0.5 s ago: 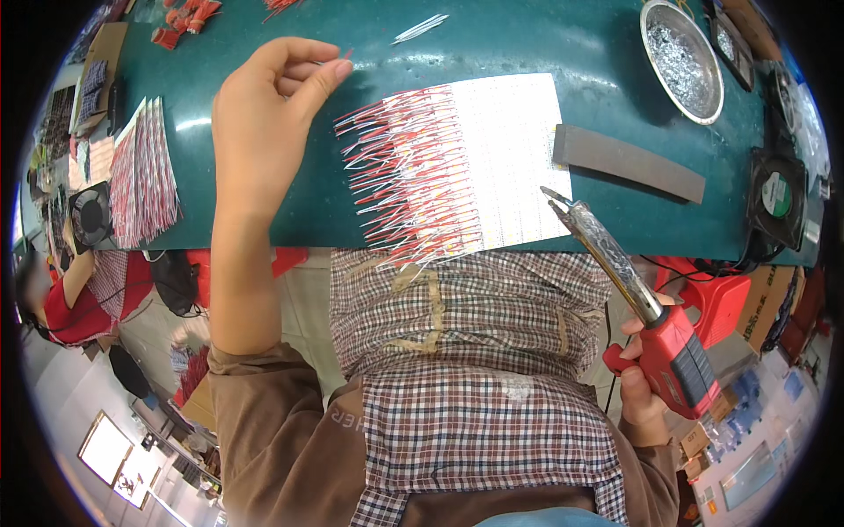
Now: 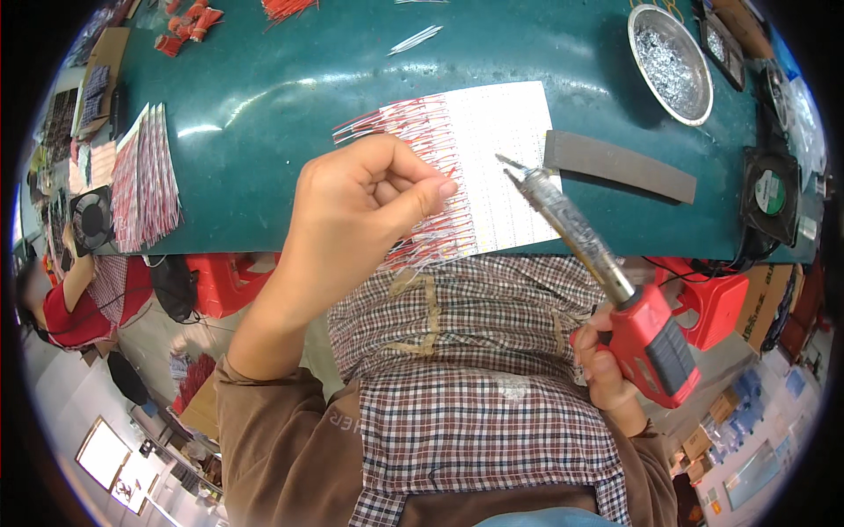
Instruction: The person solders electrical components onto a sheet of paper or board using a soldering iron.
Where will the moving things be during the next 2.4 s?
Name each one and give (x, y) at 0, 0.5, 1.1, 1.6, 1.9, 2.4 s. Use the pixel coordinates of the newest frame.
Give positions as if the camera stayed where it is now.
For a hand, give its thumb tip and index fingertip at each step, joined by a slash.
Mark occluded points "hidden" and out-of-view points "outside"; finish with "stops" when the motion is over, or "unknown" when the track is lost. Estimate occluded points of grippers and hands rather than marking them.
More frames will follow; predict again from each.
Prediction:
red soldering gun: (629, 303) (598, 298) (615, 333) (594, 336) (593, 334) (604, 333)
left hand: (441, 184)/(427, 188) (444, 189)/(433, 190) (447, 269)/(462, 254) (439, 277)/(465, 253) stops
right hand: (581, 357)/(583, 328) (558, 350)/(565, 338) (577, 377)/(582, 368) (566, 386)/(572, 373) (566, 386)/(571, 371) (573, 382)/(575, 370)

